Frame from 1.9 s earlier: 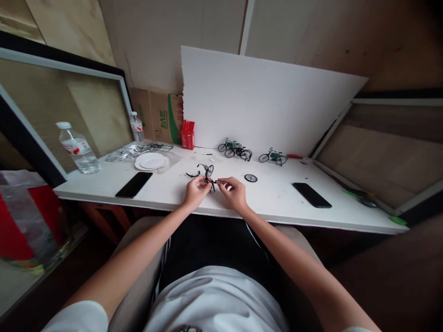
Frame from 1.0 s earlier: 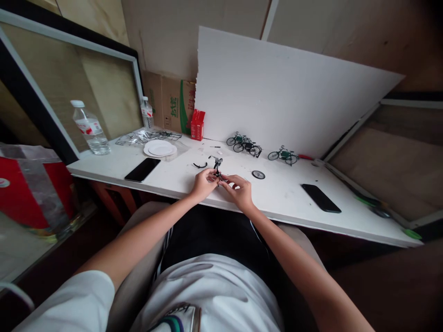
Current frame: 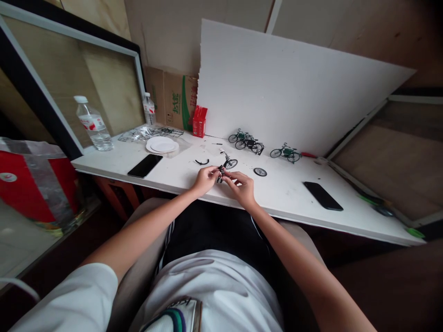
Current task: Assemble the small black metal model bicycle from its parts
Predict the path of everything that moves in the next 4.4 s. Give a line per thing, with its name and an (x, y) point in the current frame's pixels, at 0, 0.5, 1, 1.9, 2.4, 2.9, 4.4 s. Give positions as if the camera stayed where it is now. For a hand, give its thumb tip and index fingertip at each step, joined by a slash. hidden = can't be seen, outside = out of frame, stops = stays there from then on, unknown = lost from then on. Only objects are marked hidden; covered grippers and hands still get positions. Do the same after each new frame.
small black model bicycle: (224, 167) (218, 168) (218, 169) (218, 169) (218, 169) (219, 170) (196, 152)
left hand: (221, 171)/(224, 170) (222, 173)/(220, 171) (223, 172)/(221, 171) (224, 172)/(221, 171) (225, 173)/(222, 172) (227, 174)/(223, 173) (196, 145)/(196, 148)
right hand: (224, 178)/(223, 173) (225, 178)/(224, 173) (228, 175)/(225, 172) (229, 174)/(226, 171) (231, 173)/(227, 170) (233, 173)/(229, 172) (211, 159)/(208, 160)

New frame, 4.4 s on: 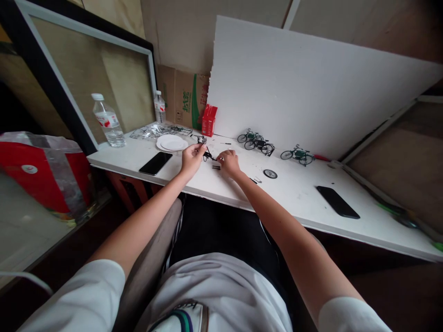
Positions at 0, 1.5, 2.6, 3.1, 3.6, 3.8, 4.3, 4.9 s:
small black model bicycle: (206, 151) (223, 164) stops
left hand: (207, 144)/(206, 148) (226, 162)/(225, 162) (230, 165)/(228, 165) stops
right hand: (220, 159)/(217, 160) (234, 168)/(226, 167) (238, 169)/(230, 171) stops

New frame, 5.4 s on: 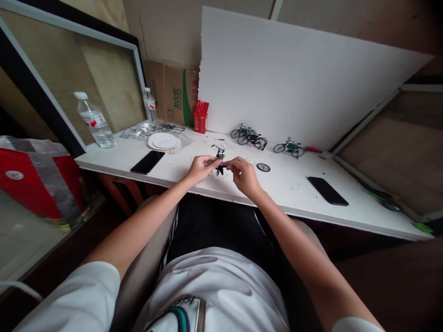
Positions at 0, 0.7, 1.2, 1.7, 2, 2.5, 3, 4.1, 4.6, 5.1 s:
right hand: (232, 165)/(221, 165) (232, 168)/(221, 168) (225, 166)/(221, 165) (226, 166)/(223, 169) (226, 165)/(224, 171) (224, 163)/(221, 169) (223, 161)/(219, 165) (227, 161)/(224, 166) (227, 162)/(224, 164) (223, 164)/(222, 165)

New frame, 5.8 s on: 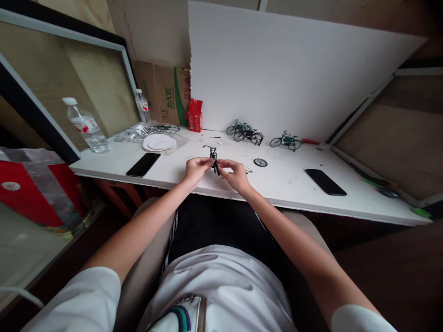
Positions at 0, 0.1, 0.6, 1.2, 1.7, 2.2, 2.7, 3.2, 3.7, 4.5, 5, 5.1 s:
tiny black screwdriver: hidden hidden hidden hidden (239, 168) (233, 155) (225, 166) stops
right hand: (216, 167)/(215, 162) (216, 168)/(216, 162) (217, 168)/(219, 161) (219, 166)/(219, 158) (243, 171)/(243, 172) (235, 157)/(234, 157) (223, 166)/(221, 164) (225, 166)/(223, 165) (224, 165)/(222, 164) (226, 163)/(227, 171) (225, 166)/(225, 167) (224, 165)/(226, 168)

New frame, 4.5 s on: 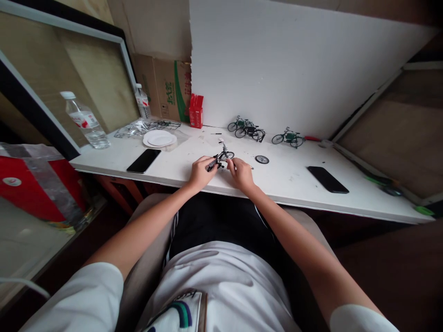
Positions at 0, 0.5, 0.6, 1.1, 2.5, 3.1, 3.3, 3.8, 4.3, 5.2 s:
small black model bicycle: (220, 159) (220, 159) (220, 158) (220, 158) (219, 158) (220, 158) (219, 158) (219, 159) (219, 158) (208, 151)
left hand: (216, 164)/(218, 159) (216, 164)/(217, 159) (216, 164)/(218, 159) (216, 165)/(218, 160) (216, 165)/(219, 160) (217, 165)/(219, 159) (218, 166)/(218, 157) (218, 167)/(219, 158) (219, 166)/(220, 159) (199, 147)/(199, 151)

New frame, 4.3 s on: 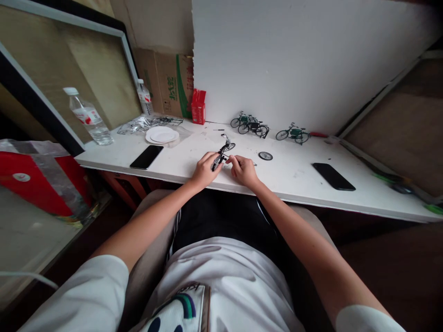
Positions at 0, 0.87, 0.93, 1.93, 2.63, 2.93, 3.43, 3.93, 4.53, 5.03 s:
small black model bicycle: (222, 154) (211, 147) (210, 147) (219, 144) (227, 142) (226, 141) (224, 138) stops
left hand: (222, 162)/(223, 155) (202, 143)/(202, 147) (201, 143)/(201, 147) (209, 140)/(207, 141) (218, 145)/(213, 140) (223, 148)/(219, 146) (232, 156)/(230, 140) (229, 146)/(228, 140) (220, 140)/(224, 141) (227, 144)/(228, 141)

